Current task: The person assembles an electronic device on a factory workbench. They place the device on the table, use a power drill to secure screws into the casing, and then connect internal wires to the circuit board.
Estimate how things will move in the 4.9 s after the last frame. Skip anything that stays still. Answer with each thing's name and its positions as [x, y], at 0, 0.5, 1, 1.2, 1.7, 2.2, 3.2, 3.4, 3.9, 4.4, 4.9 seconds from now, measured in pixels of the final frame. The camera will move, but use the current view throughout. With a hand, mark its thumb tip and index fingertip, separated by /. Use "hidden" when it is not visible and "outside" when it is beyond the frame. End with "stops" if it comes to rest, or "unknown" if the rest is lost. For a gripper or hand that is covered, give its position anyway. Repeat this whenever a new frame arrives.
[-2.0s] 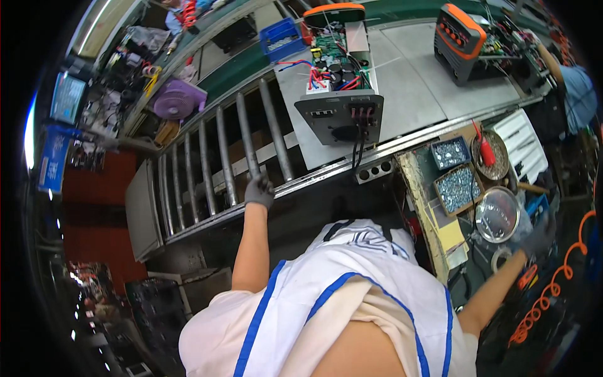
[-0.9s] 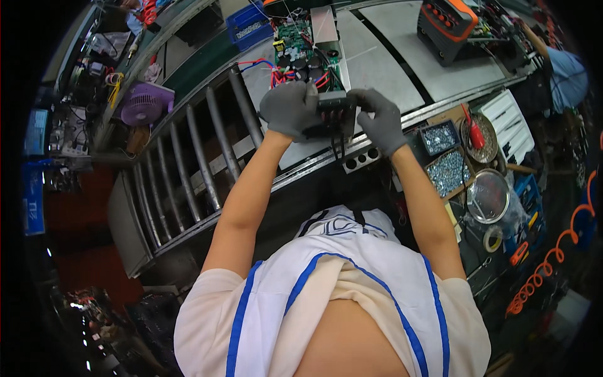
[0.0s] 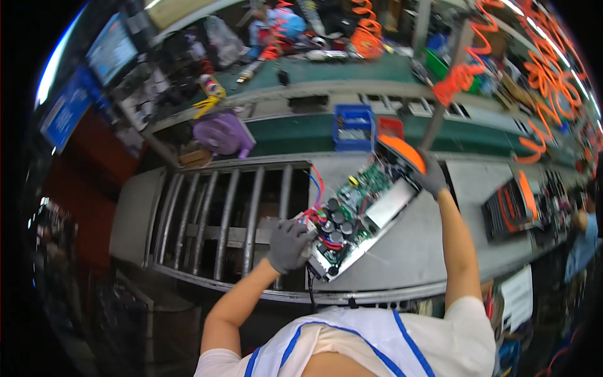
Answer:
open power inverter with orange end panel: [363, 207] [369, 223] [387, 236] [387, 230] [393, 231] [388, 235] stops
red and blue wire bundle: [316, 196] [316, 196] [316, 196] [358, 184] [355, 204] [334, 228] [323, 215] stops
left hand: [311, 245]/[313, 233] [301, 245]/[298, 217] [340, 206]/[334, 199] [358, 196]/[357, 203] [339, 225]/[347, 213] [320, 235]/[332, 226] [316, 217]/[321, 212] [310, 225]/[314, 217] [302, 251]/[304, 256] [296, 256]/[302, 261] [296, 249]/[303, 252]
right hand: [415, 174]/[420, 147] [434, 220]/[453, 193] [450, 238]/[473, 216] [451, 237]/[472, 216] [408, 244]/[384, 255] [353, 253]/[348, 263] [342, 274]/[332, 269] [366, 259]/[354, 255] [323, 261]/[327, 256] [324, 257]/[322, 255] [326, 262]/[318, 250]

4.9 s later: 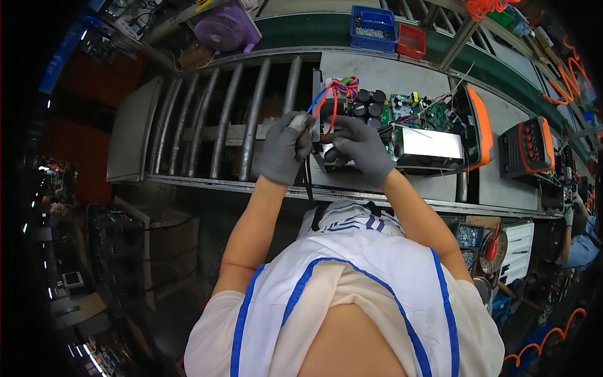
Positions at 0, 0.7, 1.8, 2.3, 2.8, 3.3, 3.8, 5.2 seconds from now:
red and blue wire bundle: [332, 94] [338, 97] [346, 98] [343, 98] [341, 95] [340, 97] [342, 96] [338, 100]
left hand: [303, 117]/[311, 123] [314, 126]/[326, 122] [322, 138]/[309, 111] [322, 139]/[310, 112] [321, 138]/[308, 110] [326, 143]/[310, 112] [323, 136]/[309, 117] [325, 135]/[312, 119]
right hand: [338, 139]/[328, 126] [343, 119]/[336, 139] [332, 127]/[331, 123] [329, 125]/[332, 122] [327, 122]/[334, 122] [324, 126]/[325, 128] [368, 111]/[352, 114] [325, 120]/[328, 119]

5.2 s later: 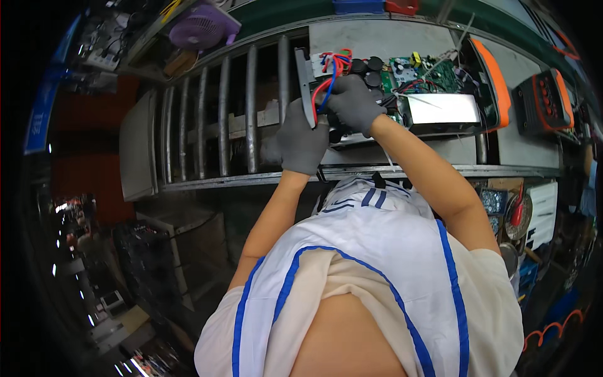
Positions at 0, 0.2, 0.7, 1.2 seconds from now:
left hand: [323, 116]/[306, 102] [327, 125]/[303, 100] [403, 152]/[405, 132] [467, 238]/[469, 235]
right hand: [320, 99]/[323, 98] [338, 115]/[327, 103] [471, 201]/[470, 191] [481, 198]/[481, 196]

